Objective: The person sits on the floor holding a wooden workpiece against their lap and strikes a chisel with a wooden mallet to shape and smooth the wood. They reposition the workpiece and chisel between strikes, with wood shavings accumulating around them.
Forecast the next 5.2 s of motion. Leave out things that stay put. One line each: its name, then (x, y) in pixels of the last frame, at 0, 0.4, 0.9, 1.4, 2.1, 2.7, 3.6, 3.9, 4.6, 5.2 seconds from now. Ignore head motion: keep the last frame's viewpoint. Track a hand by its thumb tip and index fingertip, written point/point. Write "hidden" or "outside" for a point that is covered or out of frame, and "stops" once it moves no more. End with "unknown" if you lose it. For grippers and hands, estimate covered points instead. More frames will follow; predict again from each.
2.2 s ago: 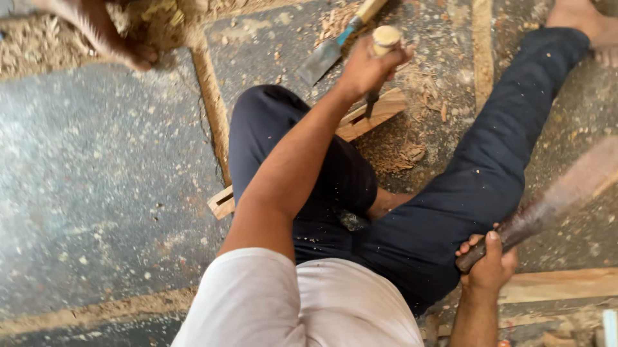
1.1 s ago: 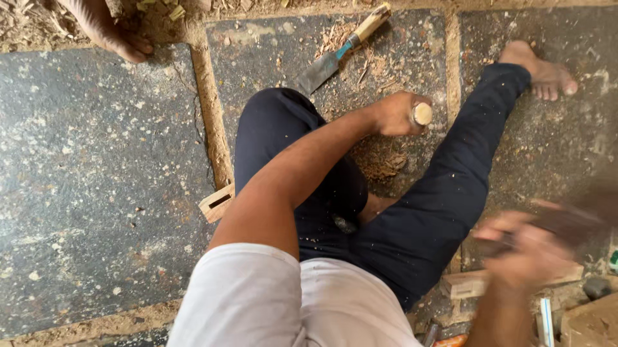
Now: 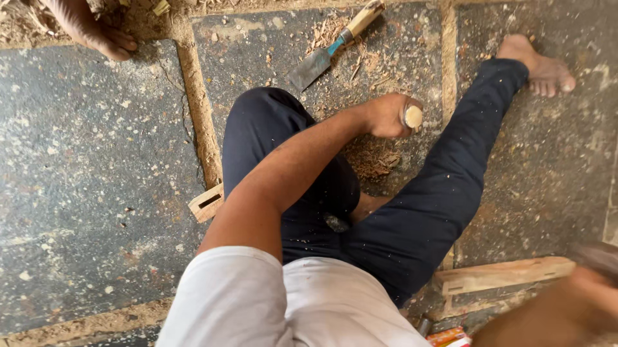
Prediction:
wooden-handled mortise chisel: (409, 117) (352, 143) (421, 109) (392, 107) (292, 156) (407, 161) (387, 165) stops
dark wooden club mallet: (499, 216) (485, 213) (462, 217) (453, 224) (431, 97) stops
mortised wooden workpiece: (208, 202) (208, 202) (208, 202) (208, 202) (208, 202) (335, 116) (323, 104) (328, 112) (332, 117) (323, 99)
left hand: (409, 132)/(414, 124) (365, 153)/(374, 138) (424, 125)/(420, 103) (399, 119)/(396, 105) (327, 157)/(313, 159) (207, 195)/(188, 162) (221, 175)/(210, 156) (243, 169)/(240, 156) (267, 162)/(263, 147) (252, 163)/(247, 147)

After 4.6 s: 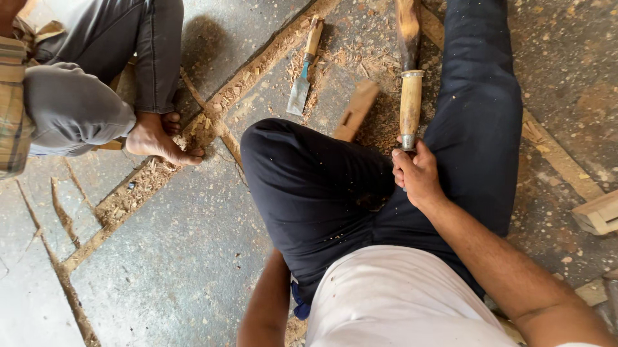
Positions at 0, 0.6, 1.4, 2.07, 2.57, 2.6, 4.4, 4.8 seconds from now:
wooden-handled mortise chisel: (408, 127) (409, 126) (412, 128) (431, 71) (429, 76) (428, 75) hidden (379, 70)
dark wooden club mallet: (408, 37) (408, 37) (408, 37) (408, 37) (408, 37) (408, 37) (440, 77) (458, 68)
mortised wooden workpiece: (351, 118) (337, 109) (339, 117) (335, 113) (340, 118) (340, 118) (322, 112) (322, 112)
left hand: (318, 182)/(313, 173) (308, 189)/(303, 180) (272, 217)/(268, 207) (338, 139)/(333, 107) (342, 141)/(321, 108) (342, 140)/(321, 108) unknown
right hand: (395, 152)/(397, 141) (395, 151)/(397, 140) (397, 153)/(401, 141) (414, 82)/(411, 88) (411, 85)/(413, 91) (410, 85)/(413, 92) (424, 109)/(435, 95) (447, 87)/(445, 83)

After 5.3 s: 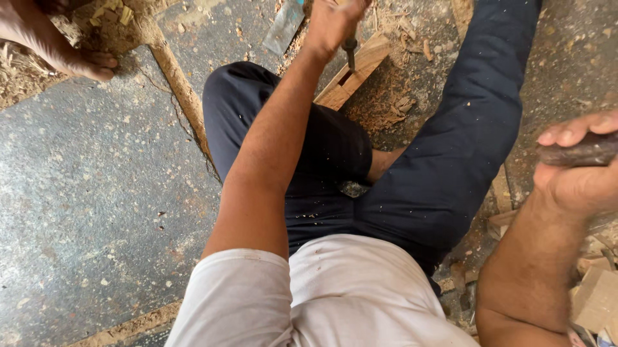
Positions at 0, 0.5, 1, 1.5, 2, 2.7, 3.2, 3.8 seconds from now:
wooden-handled mortise chisel: (348, 37) (381, 25) (397, 26) (361, 77) (409, 34) (407, 36) (403, 37) (429, 11)
dark wooden club mallet: (589, 151) (514, 40) (455, 71) (419, 91) (487, 110) outside (490, 125) (499, 156)
left hand: outside/(371, 9) (394, 47)/(396, 31) (410, 46)/(414, 26) (386, 74)/(390, 63) (420, 50)/(417, 32) (418, 54)/(418, 40) (427, 48)/(418, 37) (453, 10)/(428, 7)
right hand: outside/(590, 146) (494, 109)/(504, 93) outside (419, 140)/(419, 134) outside (585, 132)/(587, 121) (459, 188)/(471, 185) (464, 205)/(471, 203)

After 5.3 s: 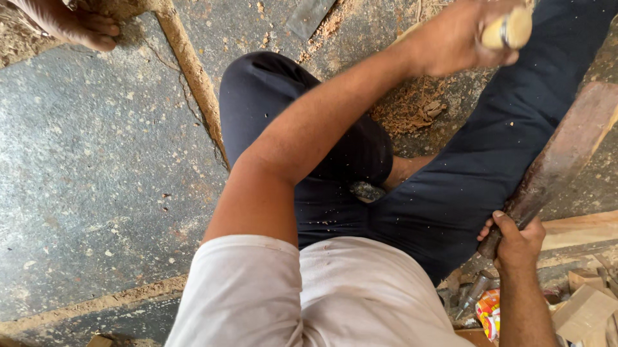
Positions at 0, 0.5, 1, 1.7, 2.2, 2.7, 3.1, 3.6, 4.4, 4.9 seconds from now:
wooden-handled mortise chisel: (494, 35) (498, 3) (492, 7) outside (435, 12) (453, 4) (447, 8) outside (446, 10) outside
dark wooden club mallet: (552, 166) (566, 166) hidden hidden outside (516, 43) outside outside outside outside
left hand: (515, 46)/(515, 26) (512, 19)/(499, 11) (514, 23)/(510, 7) (504, 17)/outside (445, 40)/(448, 20) (463, 32)/(467, 2) (446, 40)/(447, 18) (466, 8)/outside (465, 35)/outside outside
right hand: (496, 213)/(502, 212) (505, 212)/(515, 211) outside outside (589, 160)/(608, 141) (487, 128)/(497, 118) outside outside outside outside

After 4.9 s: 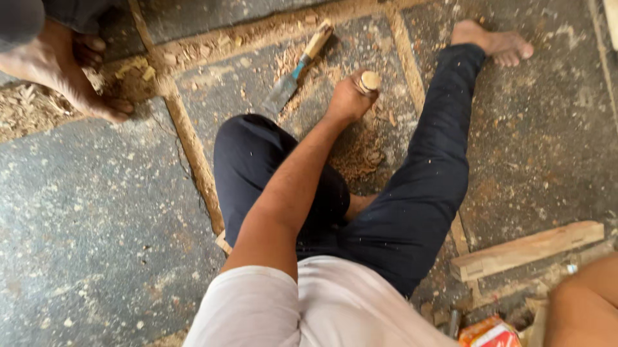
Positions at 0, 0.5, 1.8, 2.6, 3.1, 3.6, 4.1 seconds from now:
wooden-handled mortise chisel: (366, 83) (354, 98) (329, 170) (395, 152) (396, 164) (355, 94) (325, 89)
dark wooden club mallet: (546, 146) (529, 91) (350, 188) (350, 188) (350, 188) (350, 188) (352, 198)
mortised wooden workpiece: (223, 242) (223, 242) (223, 242) (321, 124) (318, 134) stops
left hand: (380, 83)/(376, 68) (365, 107)/(358, 97) (359, 174)/(345, 172) (238, 221)/(221, 203) (201, 212)/(174, 191) (374, 97)/(368, 84) (342, 73)/(335, 74)
right hand: outside (480, 158)/(488, 151) (352, 217)/(381, 187) (383, 161)/(383, 151) (383, 174)/(383, 165) (356, 168)/(367, 149) (344, 224)/(347, 211)

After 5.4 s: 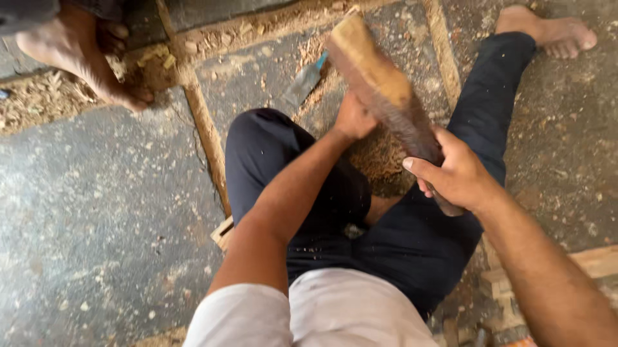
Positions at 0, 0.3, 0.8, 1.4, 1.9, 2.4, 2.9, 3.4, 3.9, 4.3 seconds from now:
wooden-handled mortise chisel: hidden (378, 101) (352, 77) (361, 118) (361, 104) (365, 113) (329, 139) (380, 92) (357, 104) (359, 99)
dark wooden club mallet: (391, 108) (543, 160) (537, 207) (389, 111) outside (489, 155) (398, 189) (374, 197) (365, 196) (369, 195)
left hand: (390, 101)/(387, 75) (397, 104)/(385, 102) (377, 71)/(371, 74) (377, 115)/(382, 97) (379, 111)/(370, 106) (380, 125)/(371, 117) (359, 145)/(348, 136) (380, 110)/(373, 94) (380, 112)/(372, 99) (390, 112)/(376, 105)
right hand: (404, 157)/(409, 128) (493, 210)/(502, 173) (537, 177)/(534, 157) (402, 166)/(417, 145) (502, 143)/(510, 131) (451, 193)/(454, 189) (384, 219)/(382, 216) (365, 213)/(360, 218) (358, 211)/(353, 216) (361, 211)/(358, 214)

